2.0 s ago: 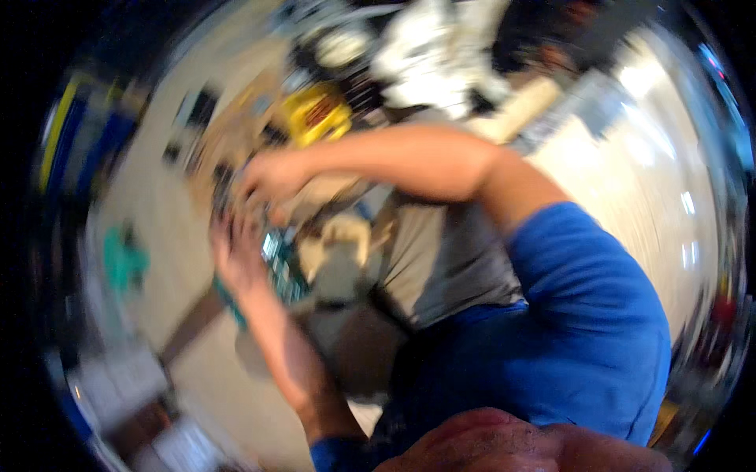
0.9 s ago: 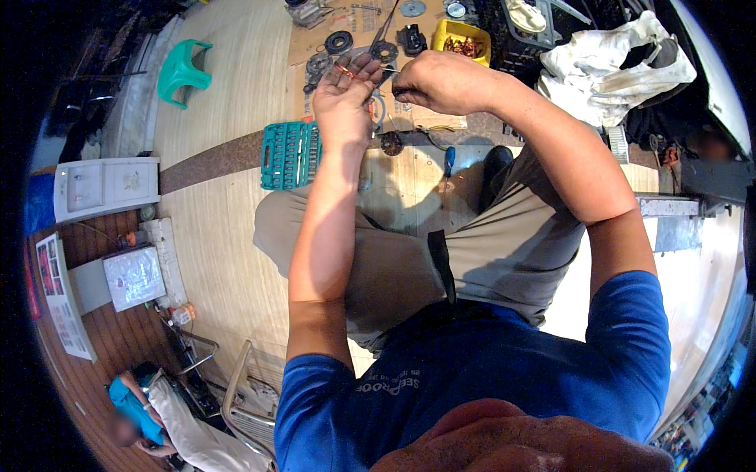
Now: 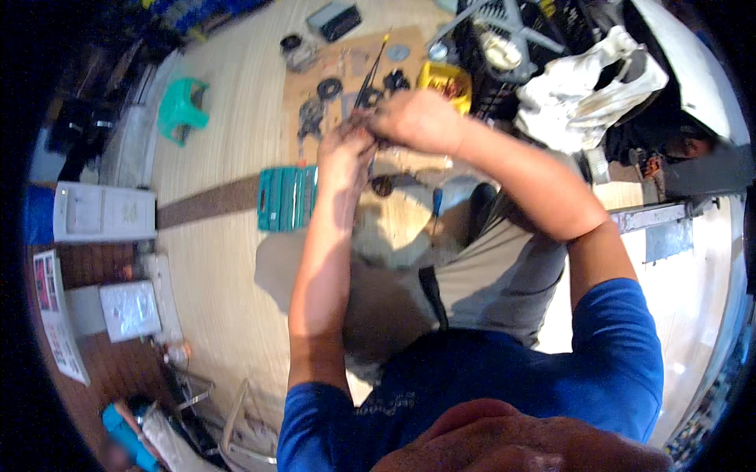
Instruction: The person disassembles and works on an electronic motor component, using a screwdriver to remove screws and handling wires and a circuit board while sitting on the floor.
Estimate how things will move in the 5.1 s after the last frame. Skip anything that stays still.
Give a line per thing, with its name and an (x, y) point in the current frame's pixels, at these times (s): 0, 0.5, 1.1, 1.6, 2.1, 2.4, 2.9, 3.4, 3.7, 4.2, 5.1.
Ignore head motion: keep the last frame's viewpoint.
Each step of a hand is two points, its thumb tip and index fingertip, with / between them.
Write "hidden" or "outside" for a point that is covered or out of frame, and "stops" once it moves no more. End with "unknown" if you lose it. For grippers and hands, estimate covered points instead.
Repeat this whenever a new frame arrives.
coil of thin copper wire: (360, 125) (356, 137) (349, 121) (387, 134) (356, 125) (387, 138) (349, 127) (304, 127) (292, 119) (90, 165) (46, 254)
left hand: (367, 135)/(369, 116) (362, 142)/(368, 125) (361, 126)/(352, 107) (389, 141)/(402, 136) (356, 124)/(358, 106) (385, 140)/(402, 134) (349, 128)/(352, 123) (297, 124)/(304, 116) (270, 111)/(280, 102) (75, 173)/(80, 152) (41, 260)/(43, 244)
right hand: (390, 131)/(392, 126) (388, 152)/(370, 131) (400, 139)/(405, 135) (396, 109)/(394, 103) (390, 140)/(387, 132) (397, 110)/(393, 101) (405, 114)/(405, 104) (417, 52)/(405, 62) (396, 164)/(365, 135) (393, 77)/(395, 59) (402, 177)/(398, 173)

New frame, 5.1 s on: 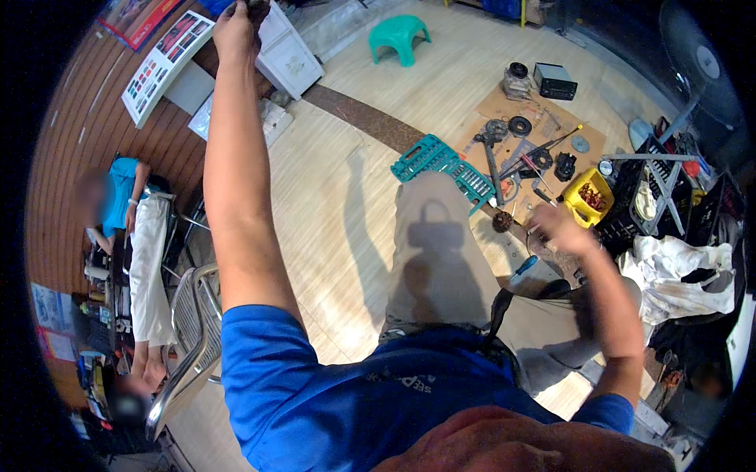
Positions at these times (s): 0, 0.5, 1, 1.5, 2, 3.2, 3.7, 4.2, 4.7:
coil of thin copper wire: (244, 6) (262, 84) (366, 69) (497, 87) (499, 149) (531, 155) (529, 145) (525, 137) (538, 181)
left hand: (238, 3)/outside (258, 93)/(263, 80) (358, 79)/(373, 69) (493, 107)/(507, 96) (503, 154)/(517, 159) (533, 146)/(545, 144) (523, 151)/(524, 142) (523, 123)/(539, 126) (532, 183)/(532, 185)
right hand: (537, 217)/(533, 215) (703, 397)/(711, 391) (653, 400)/(657, 394) (515, 135)/(505, 139) (547, 137)/(538, 142) (544, 162)/(541, 157) (541, 182)/(542, 183) (541, 169)/(533, 170) (558, 172)/(555, 170)

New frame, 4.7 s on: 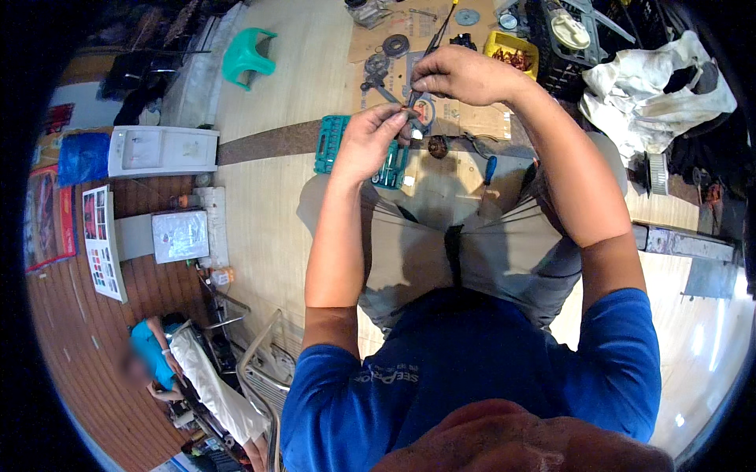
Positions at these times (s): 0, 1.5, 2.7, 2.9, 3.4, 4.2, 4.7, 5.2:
coil of thin copper wire: (408, 111) (393, 109) (369, 96) (396, 104) (377, 94) (406, 103) (408, 105) (410, 108)
left hand: (404, 119)/(410, 116) (390, 115)/(396, 115) (347, 92)/(369, 75) (393, 110)/(407, 105) (352, 91)/(374, 74) (396, 106)/(406, 106) (401, 89)/(396, 80) (390, 87)/(386, 80)
right hand: (418, 88)/(419, 85) (402, 100)/(402, 93) (407, 116)/(409, 111) (418, 107)/(415, 99) (401, 104)/(397, 101) (414, 102)/(416, 92) unknown

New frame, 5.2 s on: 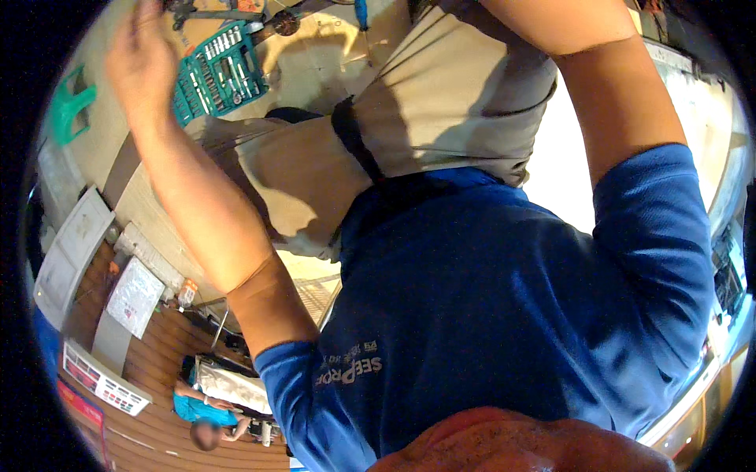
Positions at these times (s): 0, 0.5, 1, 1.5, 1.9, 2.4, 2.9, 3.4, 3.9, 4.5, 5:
coil of thin copper wire: (179, 1) (184, 2) (170, 4) (194, 2) (204, 8) (196, 5) outside (199, 6) (223, 11) outside (205, 7)
left hand: (148, 5)/(150, 1) (169, 18)/outside (177, 5)/outside (193, 11)/outside (197, 11)/(215, 1) (180, 9)/outside (193, 4)/outside (204, 9)/(203, 7) (230, 20)/(229, 10) (224, 27)/outside (214, 17)/(199, 16)
right hand: outside outside outside outside (189, 4)/outside outside outside outside outside outside outside

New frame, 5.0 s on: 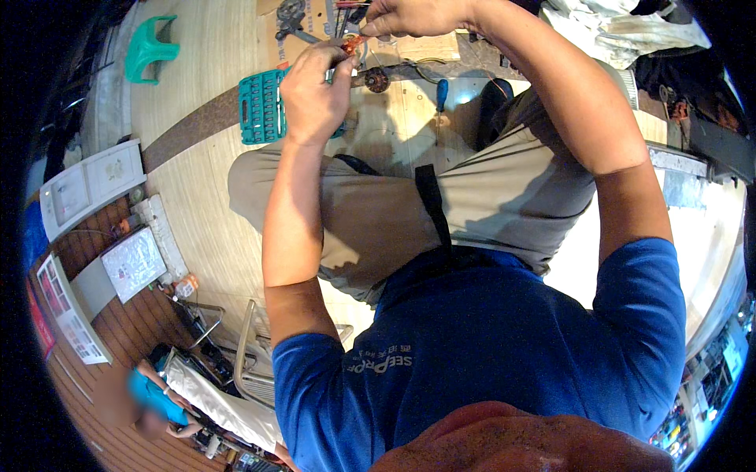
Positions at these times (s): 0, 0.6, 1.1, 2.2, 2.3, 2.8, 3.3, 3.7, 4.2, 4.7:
coil of thin copper wire: (351, 46) (355, 48) (356, 50) (358, 51) (354, 44) (348, 41) (351, 42) (354, 44) (347, 47) (313, 49)
left hand: (355, 59)/(343, 50) (345, 63)/(348, 49) (347, 61)/(345, 50) (355, 60)/(354, 53) (350, 57)/(350, 51) (345, 47)/(349, 40) (345, 48)/(349, 41) (351, 57)/(352, 50) (338, 59)/(343, 53) (309, 49)/(305, 44)
right hand: (367, 30)/(375, 29) (364, 44)/(376, 36) (371, 49)/(377, 39) (377, 50)/(376, 36) (380, 40)/(377, 27) (365, 40)/(365, 34) (366, 27)/(366, 20) (368, 43)/(368, 37) (357, 50)/(356, 44) (320, 67)/(321, 62)

